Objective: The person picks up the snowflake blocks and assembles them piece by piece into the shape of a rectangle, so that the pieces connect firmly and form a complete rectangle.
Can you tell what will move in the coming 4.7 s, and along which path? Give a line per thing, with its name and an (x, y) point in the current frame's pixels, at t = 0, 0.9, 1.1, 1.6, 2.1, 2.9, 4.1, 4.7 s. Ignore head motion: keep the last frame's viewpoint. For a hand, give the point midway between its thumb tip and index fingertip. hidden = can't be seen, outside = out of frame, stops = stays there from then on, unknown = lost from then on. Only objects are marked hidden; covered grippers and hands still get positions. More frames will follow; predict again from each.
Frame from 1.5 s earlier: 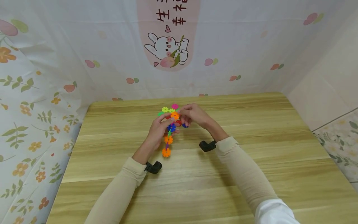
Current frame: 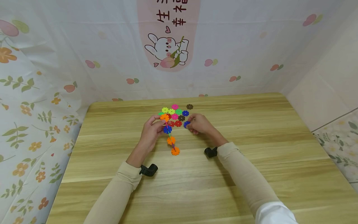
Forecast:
blue snowflake block: (187, 124) (181, 114) (179, 113) (176, 112) (175, 114) (171, 112) (167, 118) (167, 119)
right hand: (189, 125) (185, 116) (183, 116) (179, 115) (178, 115) (177, 111) (178, 123) (179, 125)

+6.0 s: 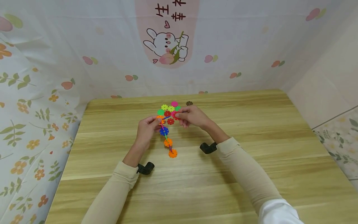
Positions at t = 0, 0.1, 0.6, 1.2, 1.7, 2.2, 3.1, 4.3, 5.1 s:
multicolored snowflake block chain: (164, 131) (164, 131) (165, 132) (165, 132) (160, 134) (161, 137) (162, 141) stops
blue snowflake block: (168, 118) (168, 117) (168, 119) (169, 120) (158, 120) (158, 124) (159, 128) stops
red snowflake block: (176, 116) (176, 116) (173, 117) (172, 118) (164, 118) (163, 121) (164, 124) stops
brown snowflake block: hidden hidden hidden hidden (181, 116) (181, 116) (182, 119) (172, 118) (169, 119)
left hand: (163, 119) (163, 119) (164, 119) (165, 120) (158, 121) (158, 124) (160, 125) (166, 123) (165, 124)
right hand: (177, 117) (177, 117) (174, 118) (176, 119) (182, 114) (183, 114) (185, 120) (174, 120) (170, 122)

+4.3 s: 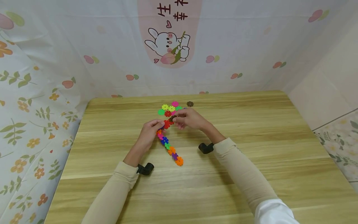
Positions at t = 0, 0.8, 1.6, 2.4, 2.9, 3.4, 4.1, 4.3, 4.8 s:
multicolored snowflake block chain: (164, 141) (165, 142) (165, 142) (165, 144) (168, 142) (168, 143) (169, 144) stops
blue snowflake block: (162, 128) (161, 128) (159, 131) (157, 133) (159, 134) (159, 135) (160, 135) (160, 136) (160, 138)
red snowflake block: (167, 124) (166, 125) (162, 127) (161, 129) (161, 129) (162, 130) (163, 131) stops
brown snowflake block: (172, 118) (169, 119) (165, 121) (163, 123) stops
red snowflake block: (171, 122) (171, 122) (171, 122) (171, 121) (172, 119) (169, 116) (164, 119) (164, 120) (163, 122)
right hand: (175, 121) (171, 122) (174, 118) (172, 121) (174, 121) (172, 118) (168, 121) (168, 122) (168, 124)

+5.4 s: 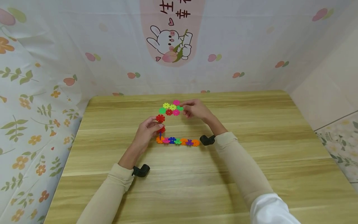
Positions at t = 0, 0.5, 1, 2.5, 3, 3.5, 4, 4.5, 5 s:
multicolored snowflake block chain: (172, 141) (173, 137) (173, 137) (172, 130) (171, 129) (167, 130) (167, 130) (173, 129) (173, 129)
blue snowflake block: (187, 109) (187, 109) (187, 110) (178, 112) (172, 118) (167, 119) stops
right hand: (183, 106) (189, 106) (188, 110) (181, 113) (174, 119) (169, 120) (168, 121) (178, 105) (182, 103)

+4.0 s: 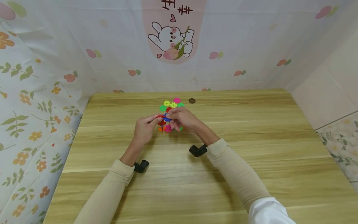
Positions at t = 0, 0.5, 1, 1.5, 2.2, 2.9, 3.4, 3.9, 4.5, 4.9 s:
green snowflake block: (181, 105) (181, 105) (181, 105) (181, 105) (184, 105) (182, 107) (177, 111) (175, 113) (174, 114) (171, 114)
right hand: (169, 118) (179, 103) (183, 101) (182, 104) (186, 108) (185, 109) (181, 114) (178, 115) (176, 115) (182, 110)

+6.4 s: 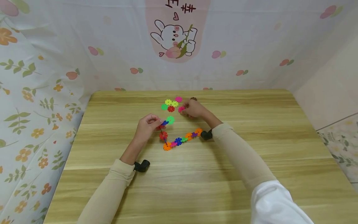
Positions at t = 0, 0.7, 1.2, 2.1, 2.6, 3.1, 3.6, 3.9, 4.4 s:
multicolored snowflake block chain: (178, 142) (178, 141) (178, 140) (176, 141) (176, 144) (177, 146) (177, 147) stops
blue snowflake block: (166, 142) (166, 142) (166, 142) (164, 143) (163, 145) (163, 146) (164, 147) (164, 148) (164, 151)
red snowflake block: (163, 136) (163, 136) (162, 136) (161, 137) (160, 138) (161, 140) (162, 141) (162, 141) (161, 145)
blue snowflake block: (165, 123) (163, 122) (164, 122) hidden hidden hidden hidden (164, 128) (160, 131)
green snowflake block: (171, 120) (168, 120) (167, 120) (167, 122) (167, 124) (168, 124) (168, 125) (167, 125) (165, 128)
pink snowflake block: (182, 109) (179, 115) (175, 116) (173, 119) (173, 121) (174, 120) (174, 121) (173, 122) (170, 125)
right hand: (183, 112) (181, 117) (177, 118) (174, 121) (175, 123) (176, 123) (175, 124) (178, 118) (190, 100)

